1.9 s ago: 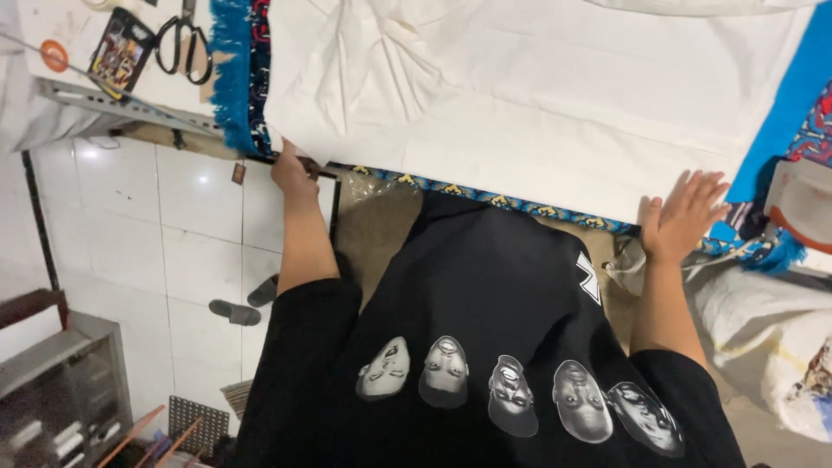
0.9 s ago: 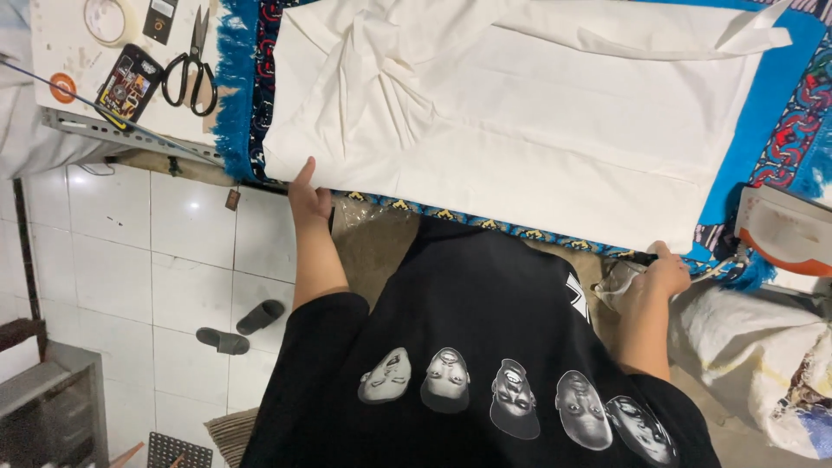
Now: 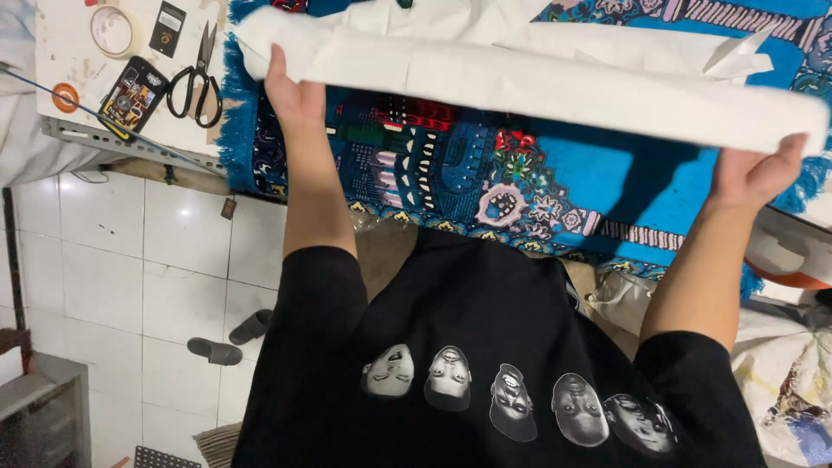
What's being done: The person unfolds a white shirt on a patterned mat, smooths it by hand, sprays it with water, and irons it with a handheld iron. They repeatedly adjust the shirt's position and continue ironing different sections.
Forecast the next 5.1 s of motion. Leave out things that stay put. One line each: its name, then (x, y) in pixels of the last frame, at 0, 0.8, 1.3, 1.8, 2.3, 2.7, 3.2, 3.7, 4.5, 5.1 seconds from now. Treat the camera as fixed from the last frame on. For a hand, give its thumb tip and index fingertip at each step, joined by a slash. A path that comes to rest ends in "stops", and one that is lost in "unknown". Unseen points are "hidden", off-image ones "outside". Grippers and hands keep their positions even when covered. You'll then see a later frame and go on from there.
white shirt: (520, 72) (503, 116) (504, 116) (505, 118) (505, 115) (506, 117) (504, 118) (501, 118) stops
left hand: (273, 49)/(283, 29) (287, 157)/(298, 150) (281, 158)/(287, 165) (280, 168)/(274, 170) (273, 173)/(271, 169) (281, 180)/(283, 176) (284, 173)/(277, 174) (277, 167)/(272, 174) (278, 165)/(273, 172) (320, 165)/(291, 153)
right hand: (796, 134)/(787, 101) (664, 240)/(694, 238) (625, 231)/(663, 219) stops

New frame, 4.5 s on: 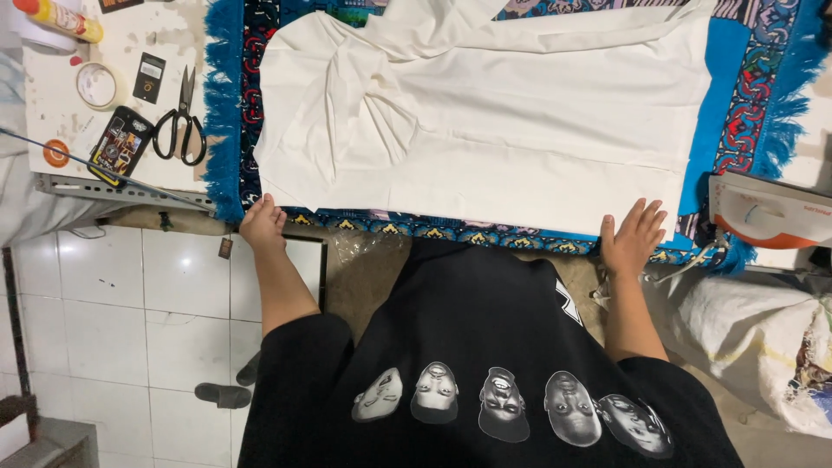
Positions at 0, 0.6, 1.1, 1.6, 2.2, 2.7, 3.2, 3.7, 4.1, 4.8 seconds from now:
orange and white iron: (770, 212) (770, 212) (770, 212) (770, 212) (770, 212) (770, 212) (764, 214) (633, 208) (546, 211) (510, 184)
left hand: (266, 192)/(262, 200) (305, 186)/(275, 177) (410, 195)/(400, 166) (410, 195)/(399, 166) (411, 196)/(400, 166) (416, 222)/(417, 188) (427, 232)/(418, 195) (434, 201)/(428, 175) (437, 194)/(427, 159) (426, 200)/(417, 167)
right hand: (607, 215)/(644, 198) (607, 216)/(647, 198) (606, 212)/(644, 196) (606, 211)/(645, 194) (608, 209)/(646, 193) (671, 246)/(708, 247) (758, 222)/(801, 226) (668, 197)/(664, 198) (545, 200)/(550, 197) (495, 180)/(506, 164)

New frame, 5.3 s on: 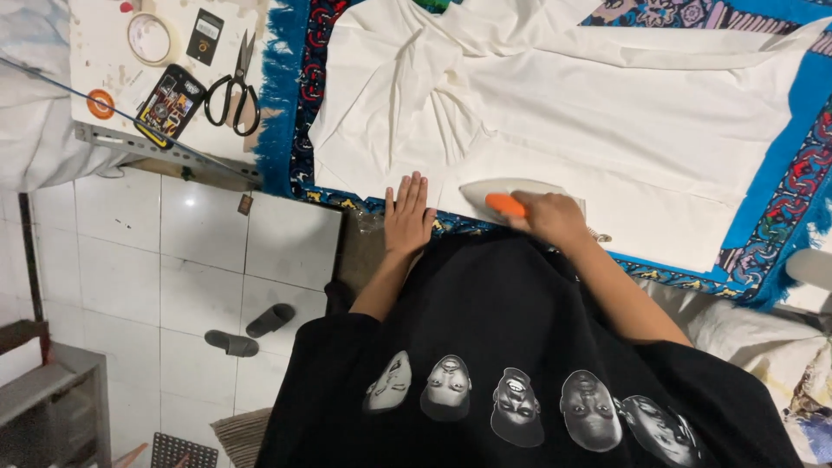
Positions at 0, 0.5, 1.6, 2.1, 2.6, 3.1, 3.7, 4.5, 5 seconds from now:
orange and white iron: (517, 205) (484, 200) (516, 188) (559, 185) (730, 230) (638, 218) (622, 203) (452, 187) (399, 185)
left hand: (436, 208)/(427, 177) (412, 203)/(406, 175) (433, 196)/(420, 166) (455, 190)/(435, 154) (458, 187)/(437, 152) (515, 201)/(509, 168) (482, 216)/(467, 185) (357, 177)/(348, 147) (309, 169)/(282, 138)
right hand: (511, 221)/(514, 199) (475, 219)/(484, 200) (504, 193)/(524, 195) (550, 188)/(571, 197) (748, 216)/(734, 239) (623, 231)/(627, 220) (618, 214)/(621, 204) (459, 202)/(464, 189) (408, 198)/(412, 186)

